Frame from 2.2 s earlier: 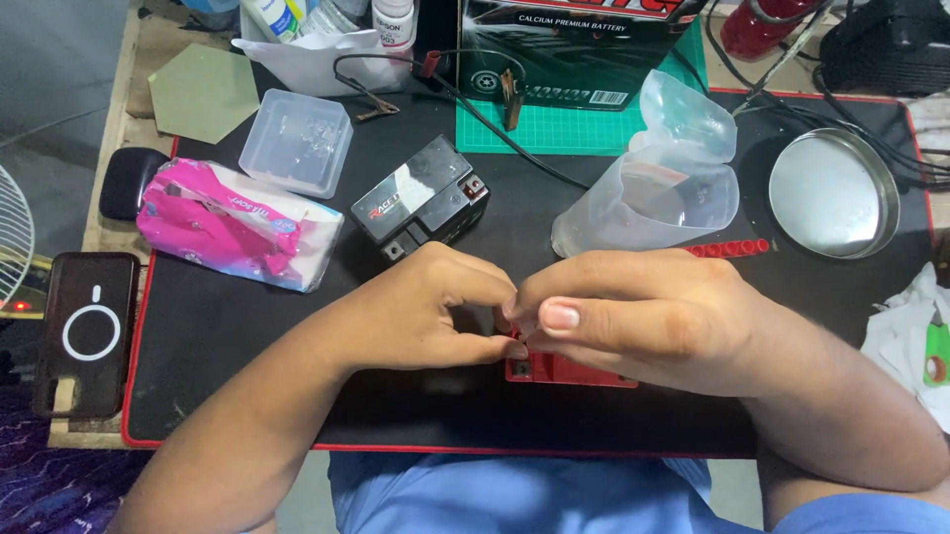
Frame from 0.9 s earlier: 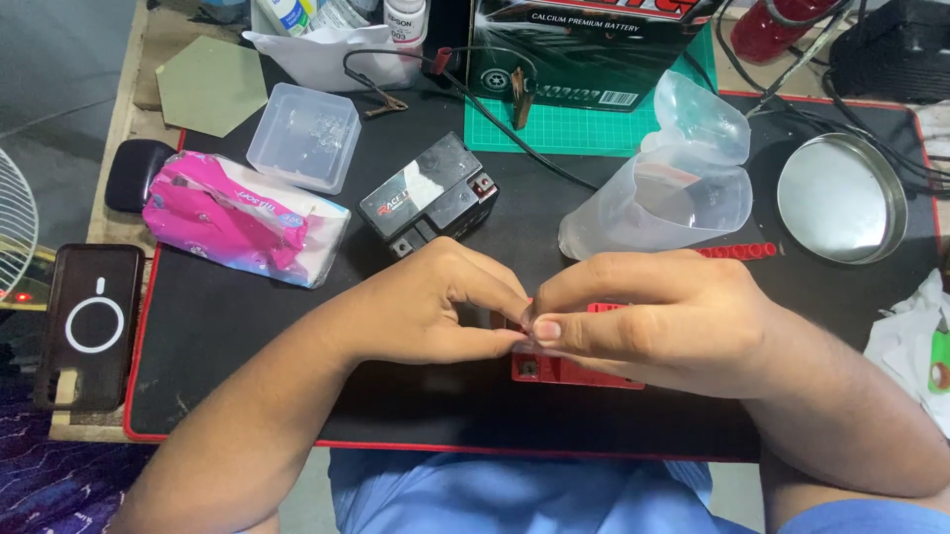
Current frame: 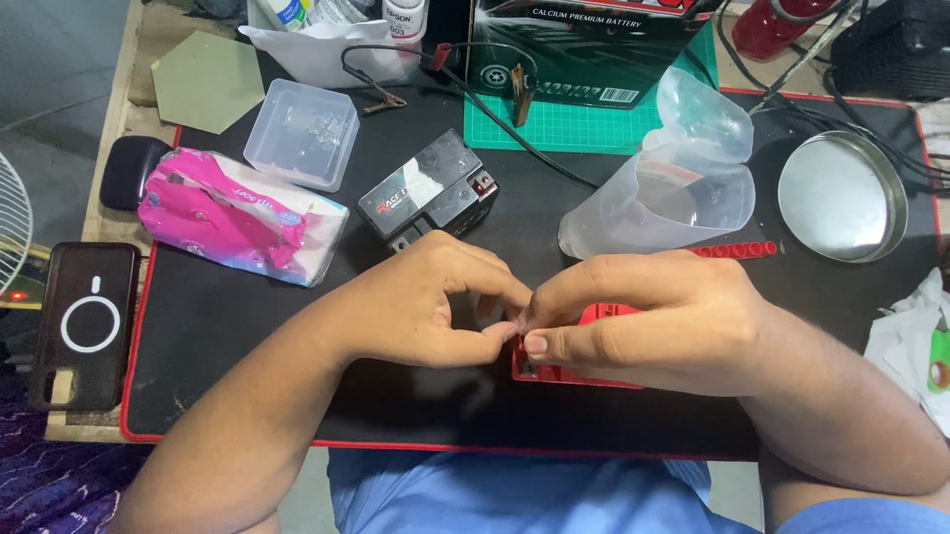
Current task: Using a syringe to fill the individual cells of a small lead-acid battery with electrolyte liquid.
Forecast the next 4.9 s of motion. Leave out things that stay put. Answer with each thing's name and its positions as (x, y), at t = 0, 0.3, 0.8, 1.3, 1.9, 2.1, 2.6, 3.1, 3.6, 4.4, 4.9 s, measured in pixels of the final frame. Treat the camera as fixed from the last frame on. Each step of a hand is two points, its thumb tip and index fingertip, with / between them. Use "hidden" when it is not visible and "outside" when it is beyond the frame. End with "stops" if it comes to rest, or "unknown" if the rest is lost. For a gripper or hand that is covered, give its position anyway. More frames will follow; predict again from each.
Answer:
thin clear plastic syringe: (522, 329) (520, 326) (548, 331) (849, 137) (764, 118) (744, 121) (735, 121) (748, 122) (756, 120) (741, 128) (758, 122)
left hand: (507, 328)/(526, 331) (507, 312)/(529, 318) (534, 298)/(504, 285) (576, 270)/(504, 272) (766, 140)/(776, 62) (748, 142)/(760, 67) (720, 139)/(743, 89) (724, 149)/(742, 94) (718, 150)/(734, 99) stops
right hand: (539, 353)/(541, 340) (537, 355)/(542, 343) (573, 349)/(558, 336) (897, 142)/(919, 111) (772, 108)/(798, 99) (746, 120)/(771, 114) (759, 111)/(758, 113) (767, 106)/(780, 109) (798, 71)/(828, 94) (759, 120)/(846, 32) (790, 87)/outside

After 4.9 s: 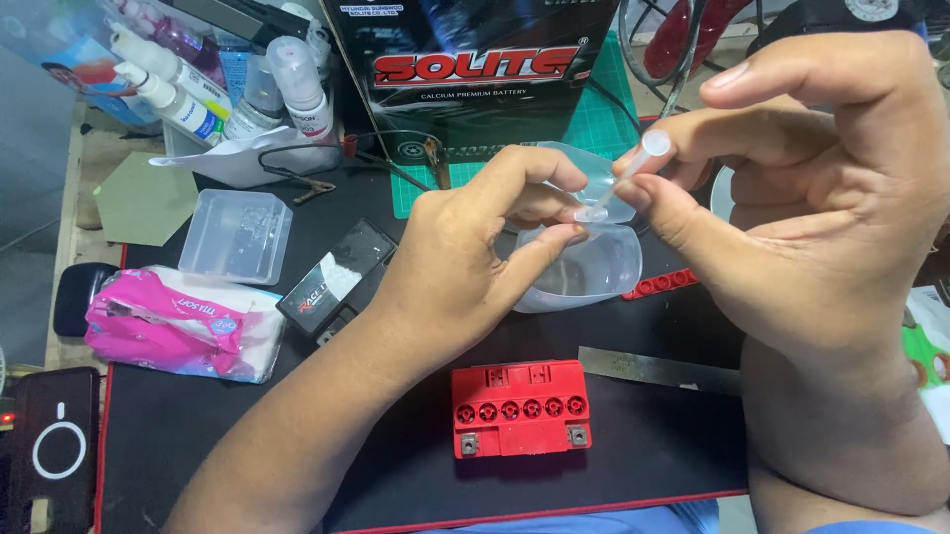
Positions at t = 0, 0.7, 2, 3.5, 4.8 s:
thin clear plastic syringe: (597, 209) (597, 210) (593, 211) (597, 214) (578, 225)
left hand: (577, 233)/(573, 188) (580, 235)/(574, 188) (579, 237)/(576, 190) (579, 240)/(577, 195) (564, 251)/(546, 178)
right hand: (616, 174)/(744, 96) (617, 172)/(743, 96) (615, 172)/(739, 95) (630, 174)/(735, 94) (567, 240)/(622, 148)

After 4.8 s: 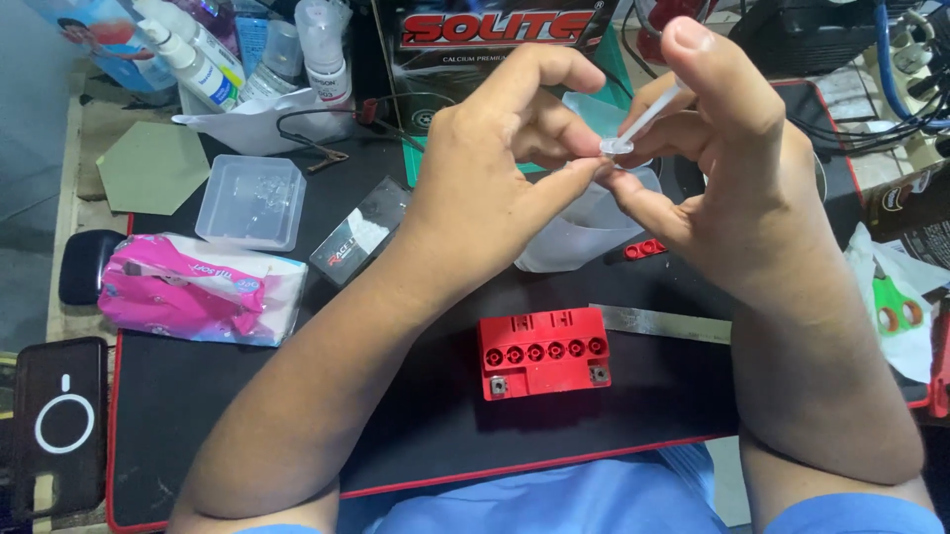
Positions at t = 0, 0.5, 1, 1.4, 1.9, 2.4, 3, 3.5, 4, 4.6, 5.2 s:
thin clear plastic syringe: (623, 139) (763, 146) (737, 290) (710, 301) (683, 336) (667, 345) (663, 345) (659, 347) (652, 340) (644, 340) (634, 342)
left hand: (607, 168)/(599, 93) (574, 178)/(602, 91) (502, 345)/(523, 342) (503, 325)/(530, 337) (518, 332)/(536, 339) (497, 315)/(553, 317) (497, 305)/(555, 308) (524, 304)/(555, 298) (555, 299)/(544, 319) (556, 295)/(536, 317) (563, 292)/(534, 313)
right hand: (602, 168)/(681, 44) (686, 152)/(730, 146) (671, 298)/(700, 297) (658, 317)/(718, 289) (798, 304)/(660, 345) (756, 322)/(643, 349) (736, 326)/(639, 352) (701, 340)/(646, 347) (624, 351)/(713, 332) (635, 347)/(675, 337) (636, 357)/(652, 352)

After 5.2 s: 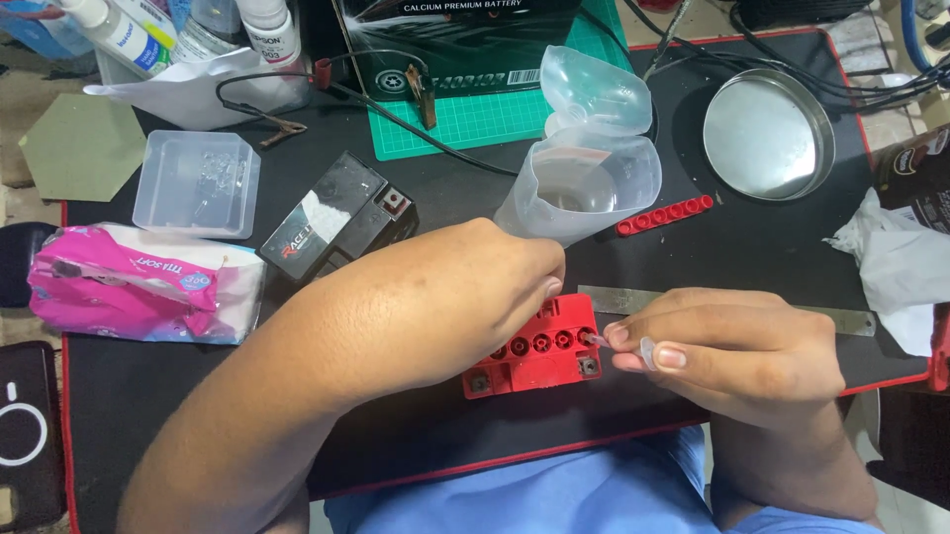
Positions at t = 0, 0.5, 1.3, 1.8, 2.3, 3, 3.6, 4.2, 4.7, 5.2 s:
thin clear plastic syringe: (629, 347) (628, 336) (749, 223) (605, 140) (596, 130) (603, 116) (608, 115) stops
left hand: (549, 288)/(517, 311) (557, 288)/(524, 307) (556, 168)/(533, 205) (565, 132)/(578, 109) (585, 141)/(592, 115) (595, 134)/(600, 111) (594, 139)/(597, 116) stops
right hand: (630, 363)/(649, 361) (627, 354)/(654, 336) (837, 197)/(758, 203) (623, 129)/(632, 123) (607, 121)/(597, 102) (620, 102)/(608, 94) (638, 84)/(631, 87) (653, 58)/(657, 71) (637, 84)/(673, 34) (619, 105)/(667, 19)

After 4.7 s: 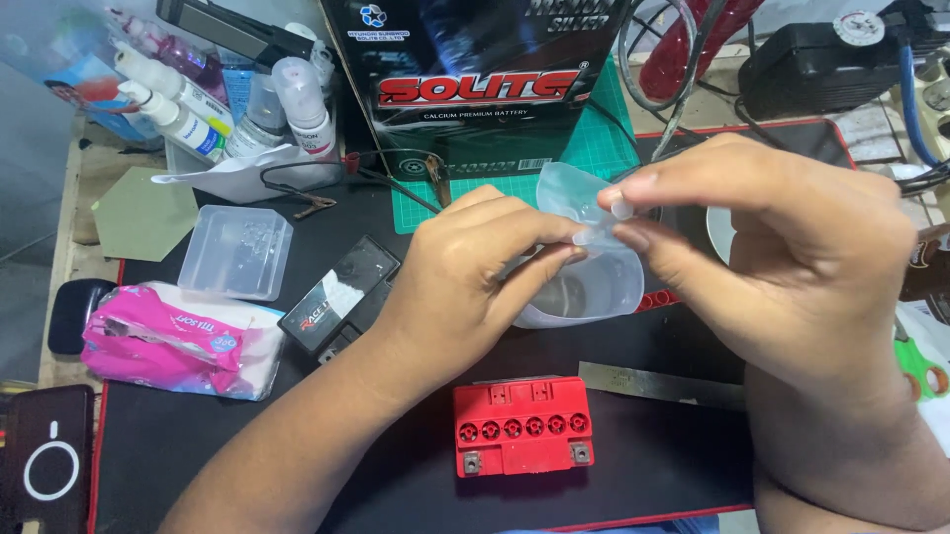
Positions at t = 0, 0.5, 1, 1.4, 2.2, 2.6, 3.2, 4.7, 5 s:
thin clear plastic syringe: (589, 234) (587, 235) (592, 233) (594, 232) (592, 235) (592, 236) (595, 237) (815, 383) (707, 419)
left hand: (578, 256)/(579, 241) (578, 254)/(579, 240) (579, 257)/(584, 239) (581, 257)/(584, 241) (579, 258)/(585, 238) (581, 259)/(584, 239) (582, 264)/(584, 241) (578, 346)/(489, 326) (544, 406)/(498, 379)
right hand: (609, 220)/(635, 188) (597, 232)/(633, 172) (614, 212)/(681, 167) (615, 214)/(676, 171) (617, 216)/(649, 188) (623, 212)/(652, 196) (619, 222)/(634, 154) (777, 340)/(787, 334) (661, 409)/(873, 389)

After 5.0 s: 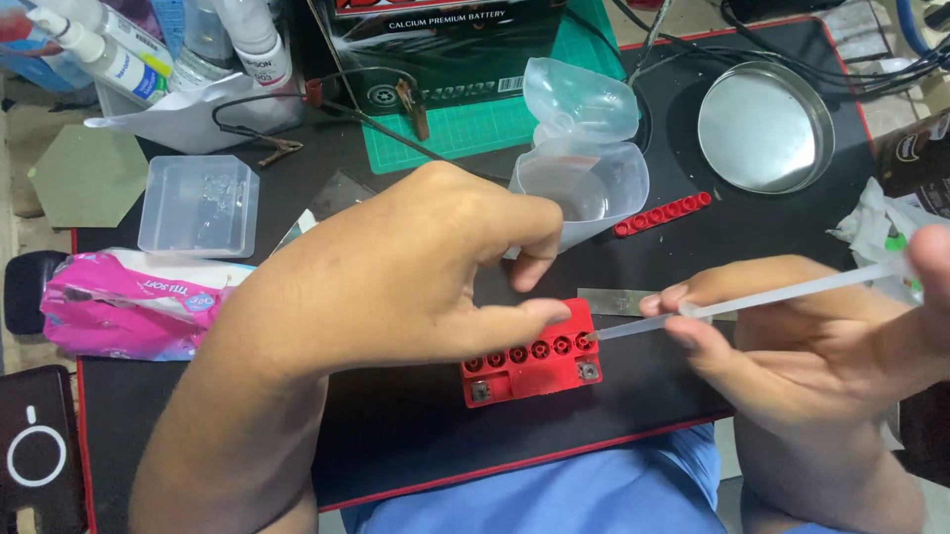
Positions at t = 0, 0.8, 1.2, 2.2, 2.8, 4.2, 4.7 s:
thin clear plastic syringe: (727, 306) (642, 346) (634, 355) (617, 355) (605, 352) (585, 352) (662, 334)
left hand: (556, 312)/(504, 288) (566, 351)/(554, 334) (571, 345)/(580, 351) (572, 339)/(563, 338) (540, 329)/(550, 322) (532, 322)/(549, 311) (525, 331)/(543, 306)
right hand: (672, 312)/(925, 228) (736, 339)/(620, 335) (719, 351)/(607, 344) (597, 363)/(670, 343) (605, 358)/(644, 344) (602, 366)/(615, 350) (675, 335)/(717, 312)

